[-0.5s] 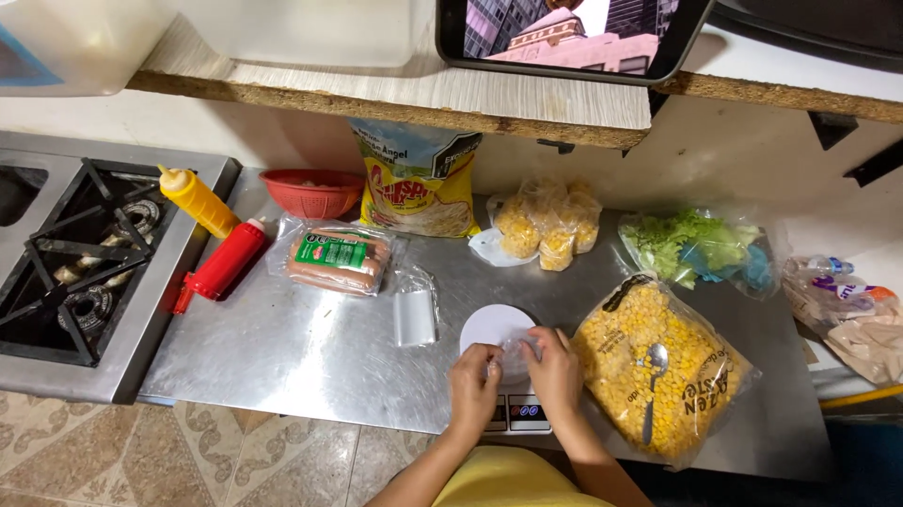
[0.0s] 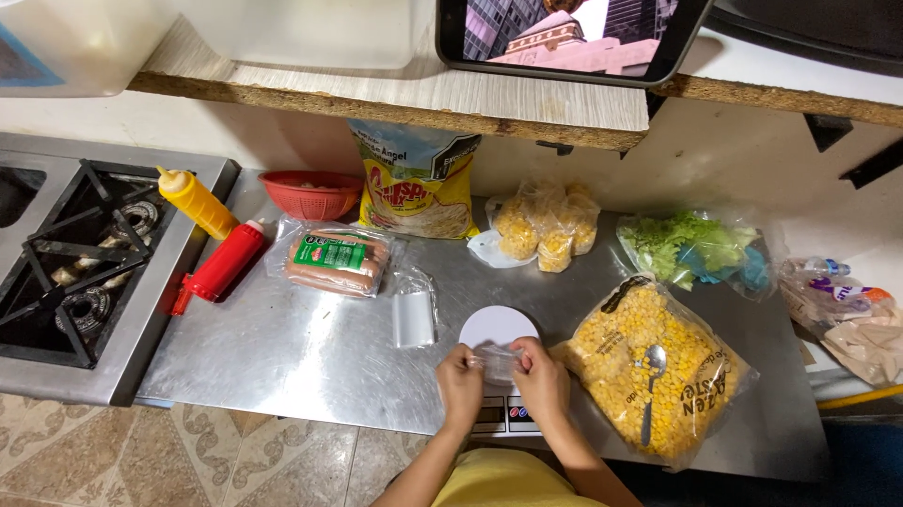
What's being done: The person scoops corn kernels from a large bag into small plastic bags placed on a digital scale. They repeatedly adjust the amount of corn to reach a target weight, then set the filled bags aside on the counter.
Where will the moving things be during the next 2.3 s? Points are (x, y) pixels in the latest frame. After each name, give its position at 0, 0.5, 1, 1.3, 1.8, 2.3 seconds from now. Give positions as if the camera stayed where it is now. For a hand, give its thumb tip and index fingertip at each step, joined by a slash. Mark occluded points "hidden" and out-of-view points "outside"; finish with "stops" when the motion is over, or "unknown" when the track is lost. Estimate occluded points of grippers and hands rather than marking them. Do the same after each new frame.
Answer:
left hand: (472, 363)/(475, 371) (482, 367)/(479, 369) (486, 361)/(484, 364) (466, 353)/(465, 360) (469, 378)/(479, 345) (486, 365)/(491, 344)
right hand: (519, 372)/(512, 352) (507, 369)/(498, 350) (509, 367)/(499, 350) (509, 359)/(507, 344) (505, 358)/(503, 327) (495, 371)/(500, 337)

